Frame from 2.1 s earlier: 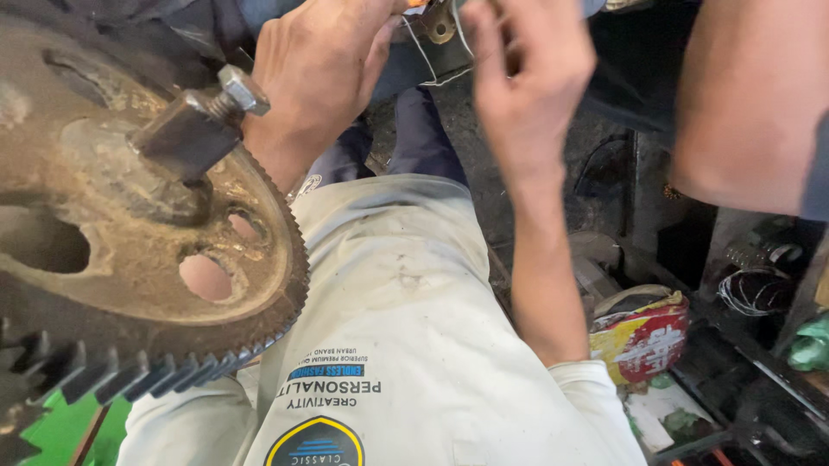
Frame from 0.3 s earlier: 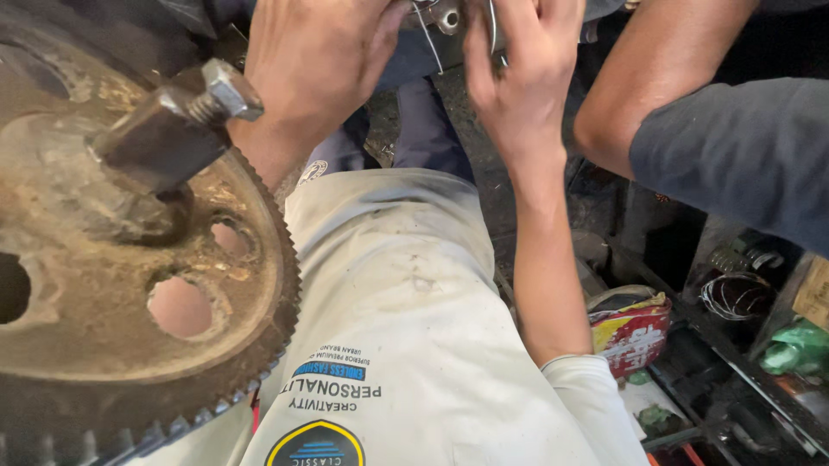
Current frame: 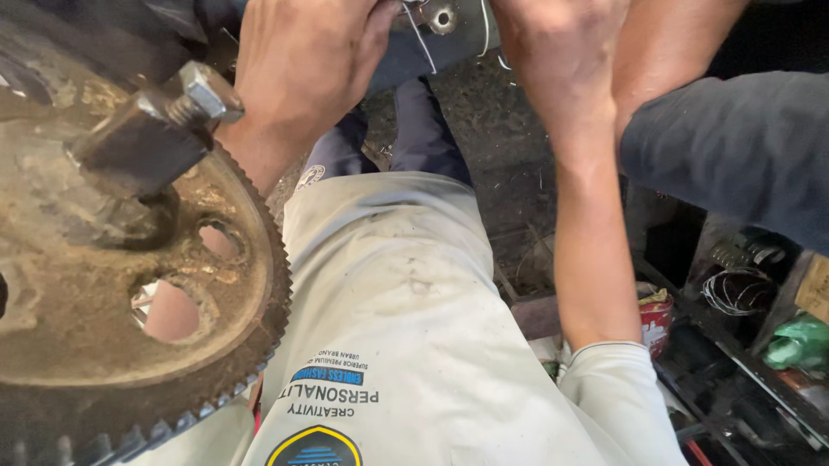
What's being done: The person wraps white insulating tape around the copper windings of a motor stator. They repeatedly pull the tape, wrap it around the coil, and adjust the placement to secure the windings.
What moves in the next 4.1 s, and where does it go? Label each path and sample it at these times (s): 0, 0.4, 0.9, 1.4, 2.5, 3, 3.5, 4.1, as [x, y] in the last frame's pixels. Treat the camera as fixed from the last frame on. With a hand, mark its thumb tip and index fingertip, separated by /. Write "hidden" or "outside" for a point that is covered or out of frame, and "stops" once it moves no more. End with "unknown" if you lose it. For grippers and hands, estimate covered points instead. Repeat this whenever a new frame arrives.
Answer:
motor stator with copper windings: hidden [428, 8] outside outside outside outside outside outside
white insulating tape strand: [483, 28] [483, 28] [486, 23] [425, 50] [455, 85] [434, 52] [433, 37] [457, 119]

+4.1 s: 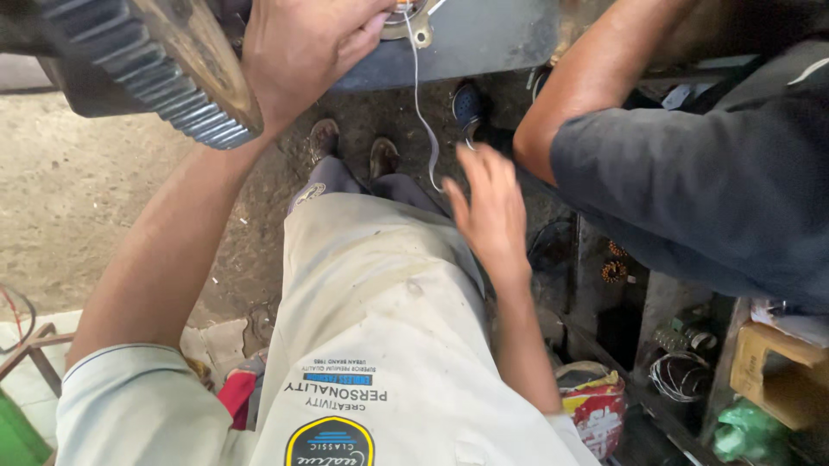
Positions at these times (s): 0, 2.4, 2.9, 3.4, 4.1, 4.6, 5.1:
motor stator with copper windings: [407, 10] outside outside outside outside outside outside
white insulating tape strand: [422, 116] outside outside [443, 2] [423, 44] [426, 41] [423, 37]
left hand: [380, 15]/outside outside [370, 1]/outside outside [367, 1]/outside [358, 14]/outside [367, 8]/outside

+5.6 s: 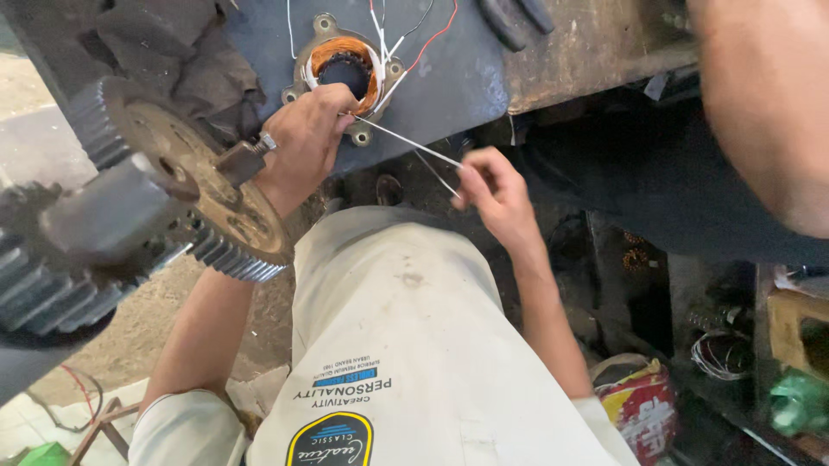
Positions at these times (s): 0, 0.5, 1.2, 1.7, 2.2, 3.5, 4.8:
motor stator with copper windings: [342, 73] [344, 76] [344, 79] [354, 99] [367, 100] [344, 79] [358, 98]
white insulating tape strand: [417, 146] [499, 244] [520, 306] [427, 96] [439, 125] [405, 106] [407, 102]
left hand: [352, 108]/[354, 97] [347, 121]/[347, 109] [346, 125]/[347, 113] [358, 138]/[354, 132] [366, 146]/[356, 143] [350, 132]/[346, 125] [350, 131]/[341, 118]
right hand: [453, 163]/[453, 164] [654, 350]/[659, 348] [716, 443]/[719, 431] [461, 121]/[464, 103] [464, 141]/[454, 131] [419, 106]/[416, 84] [444, 118]/[420, 104]

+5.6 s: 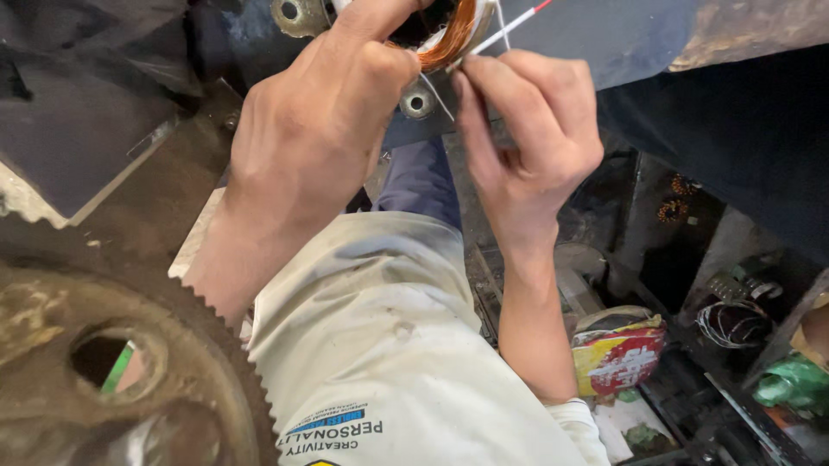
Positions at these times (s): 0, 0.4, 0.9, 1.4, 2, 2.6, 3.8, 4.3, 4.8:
motor stator with copper windings: [425, 23] [432, 18] [427, 18] outside outside outside outside outside outside
white insulating tape strand: [501, 28] [493, 5] [485, 4] [467, 17] [468, 92] [490, 180] [463, 82] [455, 76] [447, 63]
left hand: [381, 82]/[385, 71] [390, 84]/[395, 69] [392, 80]/[393, 69] [405, 72]/[391, 63] [407, 73]/[405, 69] [419, 53]/[429, 33] [431, 72]/[434, 36] [415, 74]/[428, 35] [422, 60]/[429, 35]
right hand: [458, 78]/[471, 62] [504, 64]/[504, 13] [540, 37]/outside [442, 80]/[462, 63] [518, 252]/[533, 248] [540, 192]/[538, 172] [469, 11]/outside [458, 32]/[429, 5] [434, 85]/[464, 73]

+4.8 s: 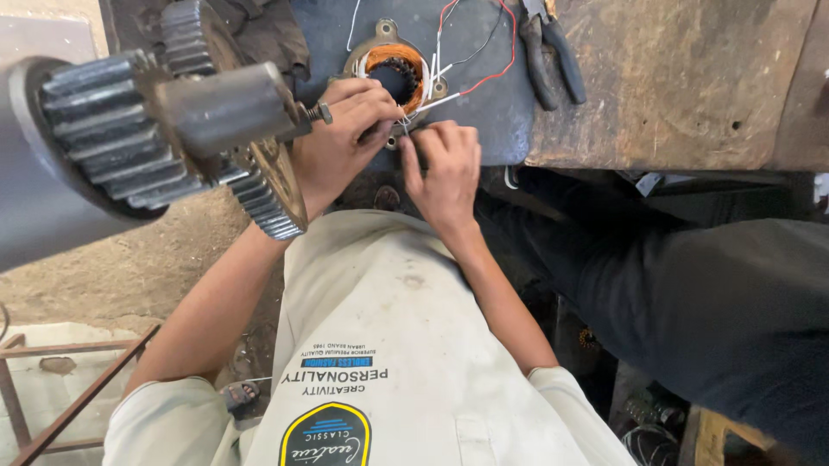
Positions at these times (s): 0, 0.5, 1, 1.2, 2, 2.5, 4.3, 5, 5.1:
motor stator with copper windings: [394, 78] [392, 74] [393, 78] [391, 73] [397, 77] [398, 89] [393, 82] [402, 116] [407, 118]
white insulating tape strand: [405, 124] [410, 135] [417, 118] [411, 98] [398, 101] [433, 180] hidden [469, 139] [462, 144]
left hand: [394, 120]/[398, 107] [392, 117]/[396, 106] [393, 129]/[398, 114] [395, 124]/[398, 110] [402, 111]/[403, 93] [409, 124]/[410, 112] [378, 127]/[384, 115] [396, 158]/[404, 136] [400, 157]/[407, 135]
right hand: [398, 135]/[414, 133] [461, 113]/[434, 138] [419, 120]/[428, 76] [412, 124]/[399, 91] [396, 114]/[393, 96] [493, 56]/[464, 52] unknown

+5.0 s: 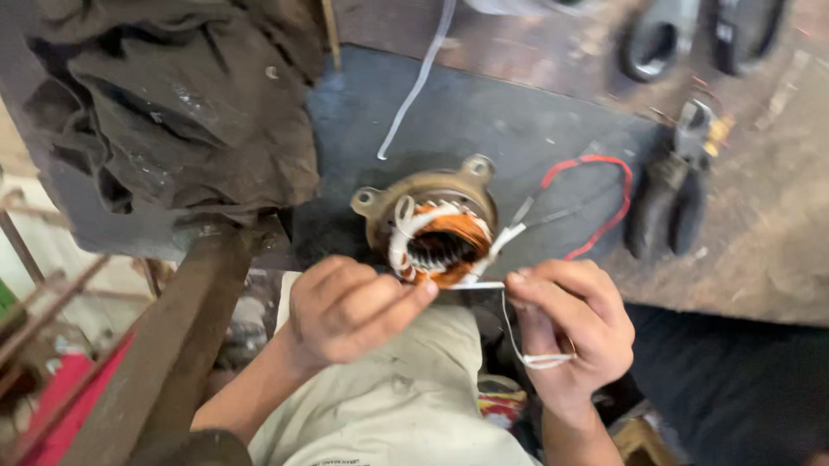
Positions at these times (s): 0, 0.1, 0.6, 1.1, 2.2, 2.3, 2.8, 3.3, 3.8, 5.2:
motor stator with copper windings: [438, 236] [444, 241] [450, 244] [450, 243] [439, 216] [438, 217] [442, 215] [445, 222] [444, 211] [442, 226]
white insulating tape strand: [510, 331] [499, 335] [495, 339] [487, 343] [432, 273] [436, 273] [447, 254] [483, 235] [464, 237] [464, 265]
left hand: [414, 289]/[431, 285] [420, 291]/[435, 286] [418, 290]/[427, 291] [416, 296]/[420, 297] [422, 275]/[423, 262] [424, 272]/[425, 258] [422, 262]/[438, 247] [427, 262]/[438, 262] [427, 251]/[438, 254] [430, 266]/[431, 268]
right hand: [516, 286]/[522, 274] [503, 282]/[507, 269] [496, 288]/[503, 272] [489, 286]/[497, 274] [448, 266]/[449, 252] [452, 272]/[457, 254] [445, 267]/[455, 264] [485, 362]/[491, 368] [499, 354]/[510, 348] [485, 305]/[475, 283]

